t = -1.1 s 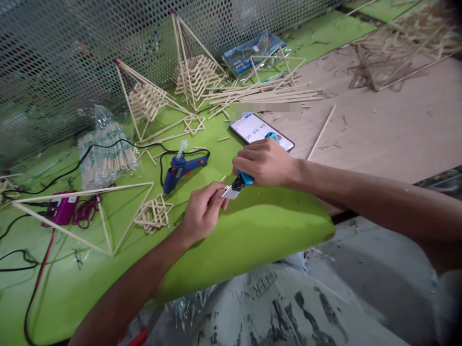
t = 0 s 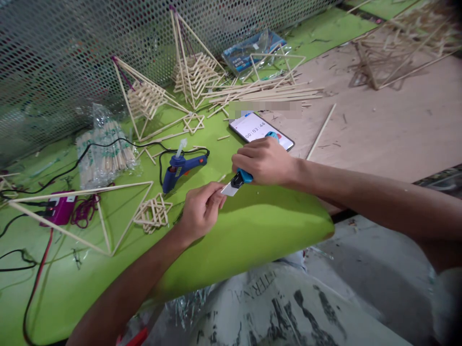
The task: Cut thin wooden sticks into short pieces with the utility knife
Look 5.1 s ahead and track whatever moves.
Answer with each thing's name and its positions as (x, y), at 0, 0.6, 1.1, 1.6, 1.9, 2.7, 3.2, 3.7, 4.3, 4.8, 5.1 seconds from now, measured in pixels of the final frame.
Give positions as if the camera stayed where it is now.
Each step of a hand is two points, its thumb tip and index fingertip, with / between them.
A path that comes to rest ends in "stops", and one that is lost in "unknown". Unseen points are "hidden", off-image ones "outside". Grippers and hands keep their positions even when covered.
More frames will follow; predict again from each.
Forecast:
blue utility knife: (250, 169) (253, 147) (236, 169) (246, 165) stops
short thin wooden stick: (222, 190) (194, 180) (199, 189) (201, 203) (215, 201) (218, 201) (221, 204) (219, 195) (214, 195) (212, 203) (212, 203)
short thin wooden stick: (219, 180) (219, 180) (219, 180) (219, 180) (219, 180) (219, 180) (219, 180) (212, 185) (209, 191) (205, 198) (205, 199)
left hand: (228, 196)/(235, 200) (197, 185)/(201, 173) (198, 192)/(196, 184) (194, 195)/(187, 190) (201, 208)/(197, 206) (203, 221)/(208, 214) (210, 226)/(208, 216) (206, 204)/(204, 182) (210, 201)/(212, 182) (207, 210)/(208, 191) (209, 215)/(205, 190)
right hand: (238, 162)/(240, 165) (233, 155)/(239, 141) (221, 175)/(224, 166) (223, 183)/(222, 183) (225, 184)/(228, 184) (225, 198)/(221, 189) (226, 199)/(222, 197) (229, 195)/(230, 192) (225, 196)/(223, 195) (223, 207)/(221, 207) (222, 210)/(220, 209)

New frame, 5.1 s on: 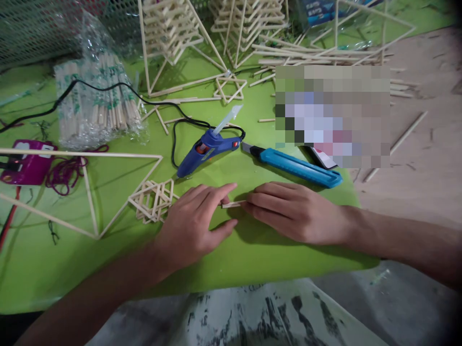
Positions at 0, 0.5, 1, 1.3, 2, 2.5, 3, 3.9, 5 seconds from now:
left hand: (233, 218)/(237, 186) (230, 211)/(238, 184) (229, 205)/(241, 184) (228, 207)/(241, 185) (214, 205)/(227, 180) (216, 206)/(228, 180) (217, 205)/(229, 180) (228, 207)/(241, 186) (229, 207)/(241, 185)

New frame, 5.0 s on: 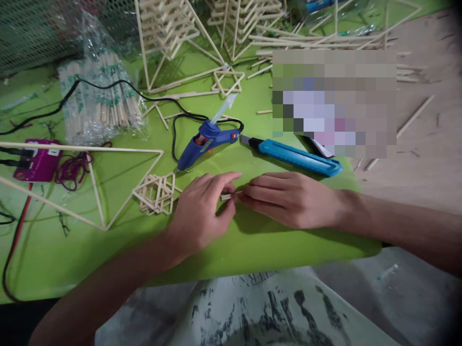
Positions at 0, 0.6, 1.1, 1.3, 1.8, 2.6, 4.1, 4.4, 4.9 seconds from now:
short thin wooden stick: (240, 195) (251, 190) (251, 189) (247, 191) (236, 188) (239, 190) stops
short thin wooden stick: (239, 192) (247, 189) (248, 188) (244, 189) (234, 186) (237, 188) stops
left hand: (229, 198)/(240, 176) (230, 195)/(240, 178) (229, 196)/(240, 177) (230, 195)/(239, 178) (225, 192)/(234, 172) (217, 192)/(226, 172) (217, 193)/(228, 170) (216, 193)/(227, 170) (223, 195)/(230, 173)
right hand: (253, 208)/(248, 206) (272, 164)/(263, 167) (271, 162)/(261, 154) (264, 189)/(257, 188) (253, 186)/(244, 186) (247, 190)/(244, 192) stops

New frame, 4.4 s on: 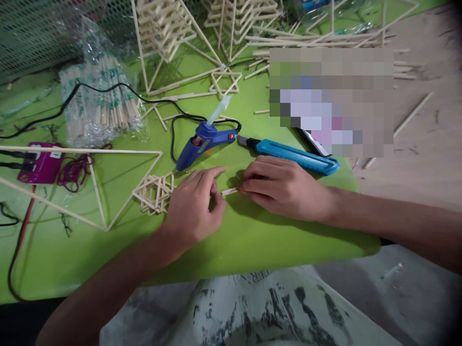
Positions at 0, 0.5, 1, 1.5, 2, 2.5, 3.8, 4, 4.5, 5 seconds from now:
left hand: (214, 193)/(225, 170) (221, 195)/(228, 173) (224, 194)/(232, 176) (225, 193)/(234, 176) (225, 194)/(235, 176) (213, 193)/(222, 171) (222, 197)/(229, 174) (226, 195)/(234, 175) (232, 196)/(238, 175) (228, 192)/(239, 172)

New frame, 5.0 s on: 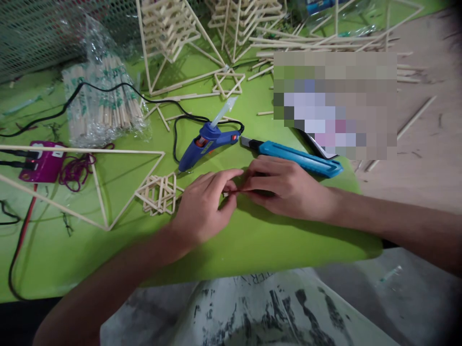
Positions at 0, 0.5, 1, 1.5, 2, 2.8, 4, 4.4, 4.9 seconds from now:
blue utility knife: (292, 157) (289, 159) (290, 161) (294, 178) (301, 182) (311, 196) (300, 176) (303, 179) (301, 190)
short thin wooden stick: (242, 191) (252, 187) (245, 179) (243, 177) (245, 175) (245, 173) (243, 168) stops
short thin wooden stick: (240, 189) (249, 185) (241, 178) (240, 176) (242, 174) (243, 172) (240, 168) stops
left hand: (231, 193)/(242, 173) (232, 192)/(243, 174) (228, 189)/(238, 170) (228, 188)/(234, 168) (229, 188)/(245, 173) (228, 188)/(246, 175) (227, 185)/(243, 170) stops
right hand: (247, 189)/(243, 194) (266, 167)/(258, 160) (276, 156)/(263, 141) (283, 168)/(263, 148) (285, 176)/(267, 156) (298, 189)/(272, 170) (287, 172)/(264, 152) (301, 180)/(272, 154) (298, 192)/(269, 164)

